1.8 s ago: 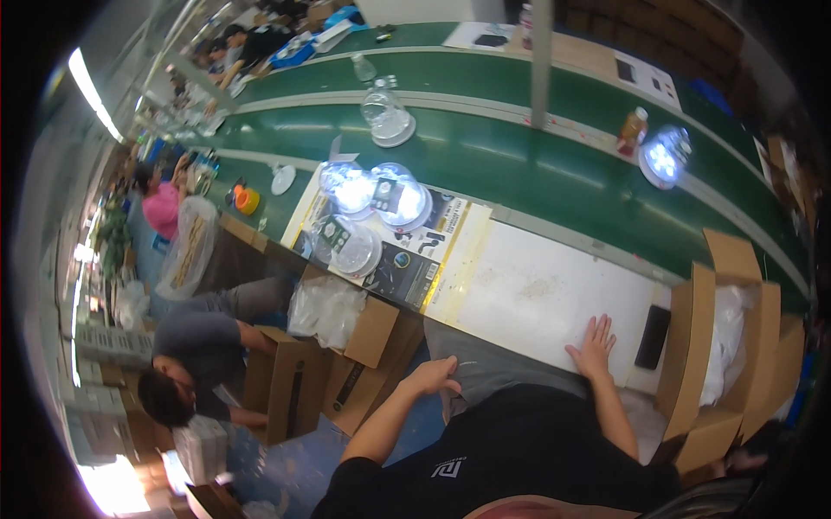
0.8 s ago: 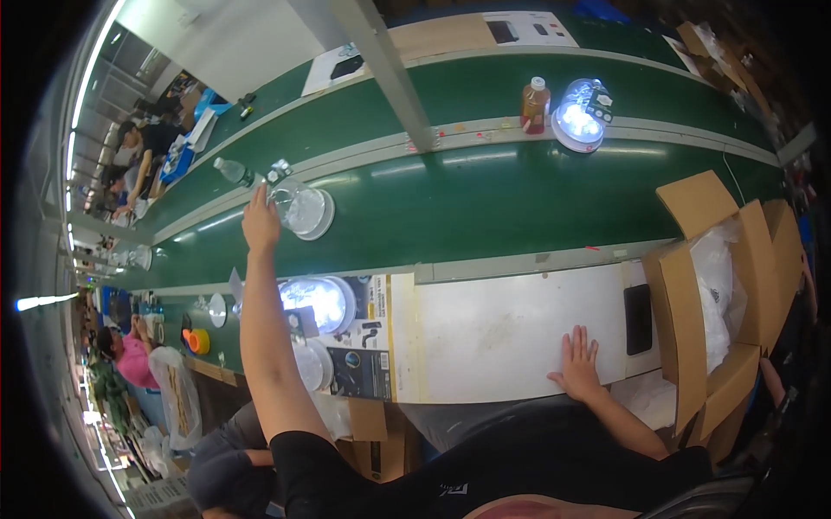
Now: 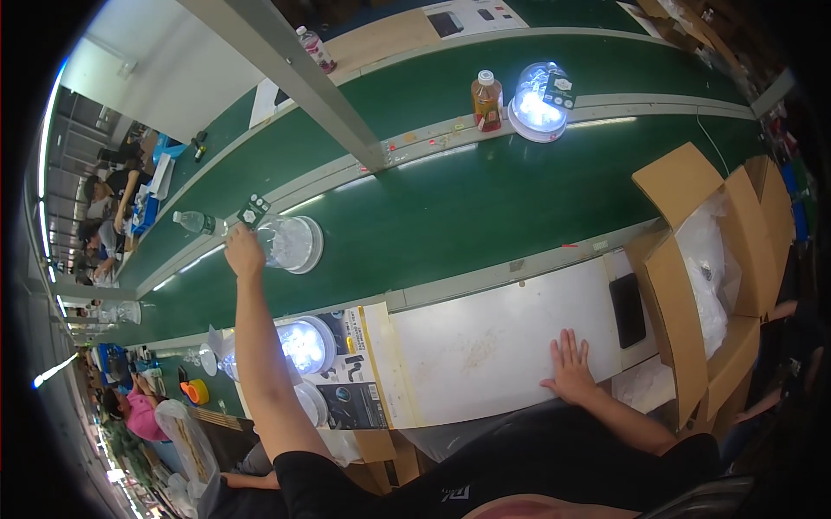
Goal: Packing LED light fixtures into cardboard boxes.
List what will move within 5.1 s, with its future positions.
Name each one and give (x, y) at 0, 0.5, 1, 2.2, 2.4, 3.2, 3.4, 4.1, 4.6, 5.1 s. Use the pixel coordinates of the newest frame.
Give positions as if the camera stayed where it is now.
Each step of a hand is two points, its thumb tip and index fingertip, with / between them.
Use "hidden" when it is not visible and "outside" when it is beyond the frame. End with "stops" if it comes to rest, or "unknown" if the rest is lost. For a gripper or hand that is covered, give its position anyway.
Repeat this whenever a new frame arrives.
clear LED dome lamp with green tag: (288, 244) (351, 288) (457, 364) (458, 395) (409, 422) (393, 400) (369, 396) (352, 401) stops
left hand: (256, 231)/(248, 229) (290, 286)/(280, 280) (402, 417)/(379, 409) (392, 471)/(376, 450) (337, 470)/(324, 440) (346, 444)/(336, 431) (326, 430)/(317, 417) (328, 415)/(318, 408) (451, 460)/(449, 458) (493, 445)/(486, 443)
right hand: (542, 383)/(557, 341) (487, 377)/(489, 329) (486, 426)/(482, 382) (508, 432)/(502, 405) (495, 478)/(493, 455) (441, 391)/(426, 391) (415, 391)/(403, 387) (452, 401)/(447, 395) (490, 392)/(485, 387) (525, 401)/(520, 396)

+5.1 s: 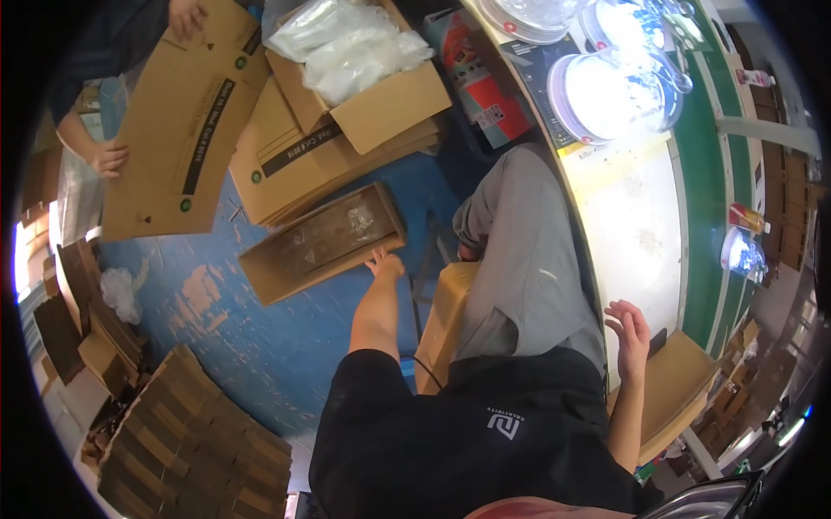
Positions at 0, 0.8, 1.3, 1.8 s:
long open cardboard box: (325, 241) (337, 229) (390, 232) (767, 431)
left hand: (399, 266)/(390, 256) (293, 270)/(290, 261) (312, 423)/(299, 408) unknown
right hand: (627, 311)/(619, 300) (614, 302)/(603, 291) (645, 446)/(669, 432) unknown

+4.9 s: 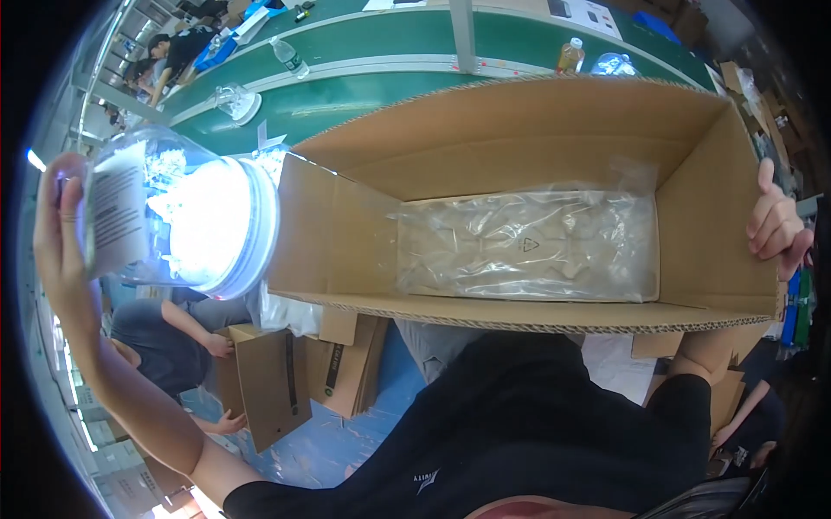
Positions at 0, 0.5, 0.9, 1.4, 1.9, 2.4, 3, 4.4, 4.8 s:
clear LED dome lamp with green tag: (182, 214) (442, 145) (463, 173) (421, 172) (428, 183) (419, 186) (431, 211) (433, 210) (418, 215)
long open cardboard box: (519, 214) (548, 233) (484, 244) stops
clear plastic bag liner: (526, 244) (567, 231) (550, 237) (520, 249) (526, 219) (525, 254) (526, 244) (523, 238) (509, 240)
left hand: (78, 187)/(76, 149) (375, 79)/(382, 59) (416, 149)/(439, 126) (405, 168)/(419, 150) (405, 181)/(421, 166) (386, 192)/(407, 176) (395, 234)/(418, 218) (392, 205)/(409, 192) (384, 203)/(392, 190)
right hand: (797, 251)/(767, 262) (707, 250)/(717, 254) (580, 219)/(564, 215) (490, 227)/(470, 216) (478, 281)/(468, 274) (479, 246)/(473, 243) (454, 219)/(434, 186) (501, 280)/(491, 273) (523, 288)/(513, 285)

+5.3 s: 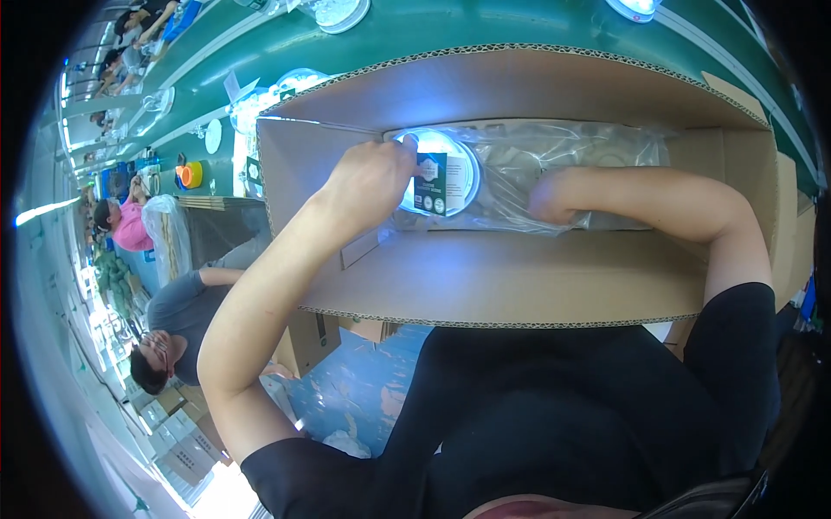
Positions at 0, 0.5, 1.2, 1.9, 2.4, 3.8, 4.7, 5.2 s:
clear LED dome lamp with green tag: (336, 9) (336, 9) (336, 9) (336, 9) outside hidden (740, 210) (622, 166)
clear plastic bag liner: (545, 171) (554, 157) (563, 188) (539, 171) stops
left hand: (402, 168)/(402, 151) (410, 179)/(409, 153) (415, 180)/(420, 156) (438, 194)/(438, 163) (434, 196)/(445, 187) (188, 65)/(267, 8) (472, 179)/(508, 168) (472, 166)/(473, 155)
right hand: (563, 223)/(561, 215) (507, 239)/(493, 226) (508, 176)/(513, 170) outside outside unknown

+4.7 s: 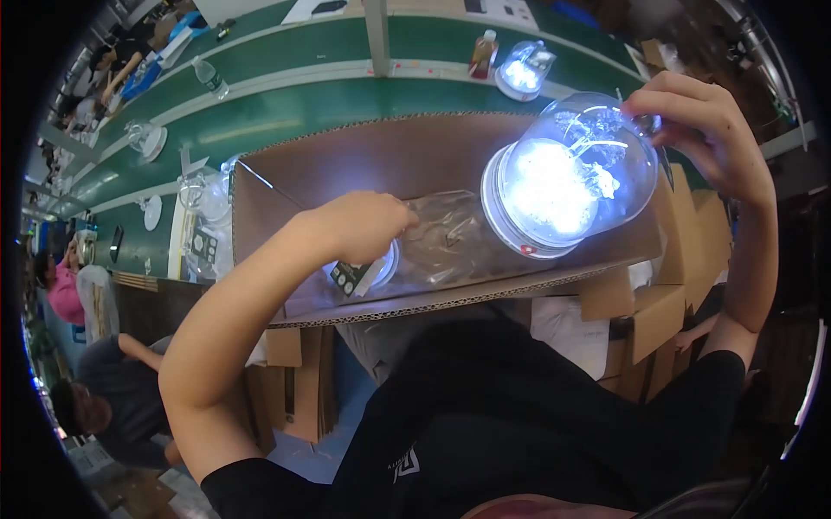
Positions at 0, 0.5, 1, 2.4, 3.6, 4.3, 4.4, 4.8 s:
long open cardboard box: (448, 221) (448, 221) (448, 221) (448, 221) (448, 221) (448, 221) (448, 221) (414, 242)
clear LED dome lamp with green tag: (571, 175) (499, 210) (457, 217) (443, 241) stops
clear LED dome lamp with red sticker: (147, 138) (147, 138) (147, 138) (147, 138) (147, 138) (147, 138) (147, 138) (228, 109)
left hand: (393, 241)/(419, 232) (387, 250)/(387, 242) (392, 258)/(396, 248) (366, 237)/(371, 238) (357, 199)/(370, 188) (213, 118)/(213, 115) (197, 123)/(197, 115) (202, 111)/(198, 98)
right hand: (657, 126)/(628, 104) (543, 183)/(515, 174) (483, 200)/(470, 195) (464, 234)/(458, 227) (508, 230)/(498, 209) (531, 149)/(513, 102) (524, 139)/(512, 92) (522, 146)/(519, 132)

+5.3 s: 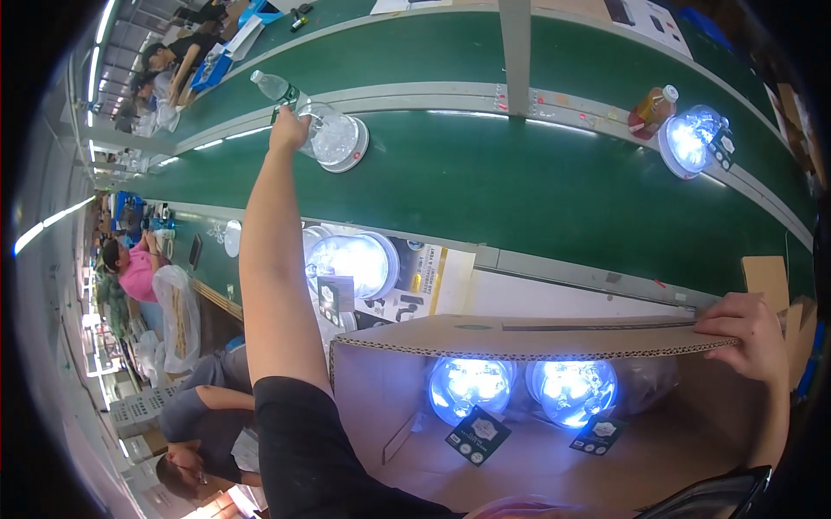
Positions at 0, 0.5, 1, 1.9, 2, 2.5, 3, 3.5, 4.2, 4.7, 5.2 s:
long open cardboard box: (545, 415) (557, 413) (624, 424) stops
clear LED dome lamp with red sticker: (332, 138) (356, 150) hidden hidden hidden outside outside hidden outside (708, 449) (702, 424)
left hand: (311, 117)/(291, 107) (310, 100)/(303, 94) unknown
right hand: (700, 363)/(705, 328) (700, 367)/(702, 330) (697, 437)/(692, 368) outside/(703, 488) outside/(692, 518) (670, 481)/(678, 450) (674, 488)/(689, 466) outside (696, 484)/(738, 448) (709, 438)/(714, 430) (700, 430)/(698, 428)

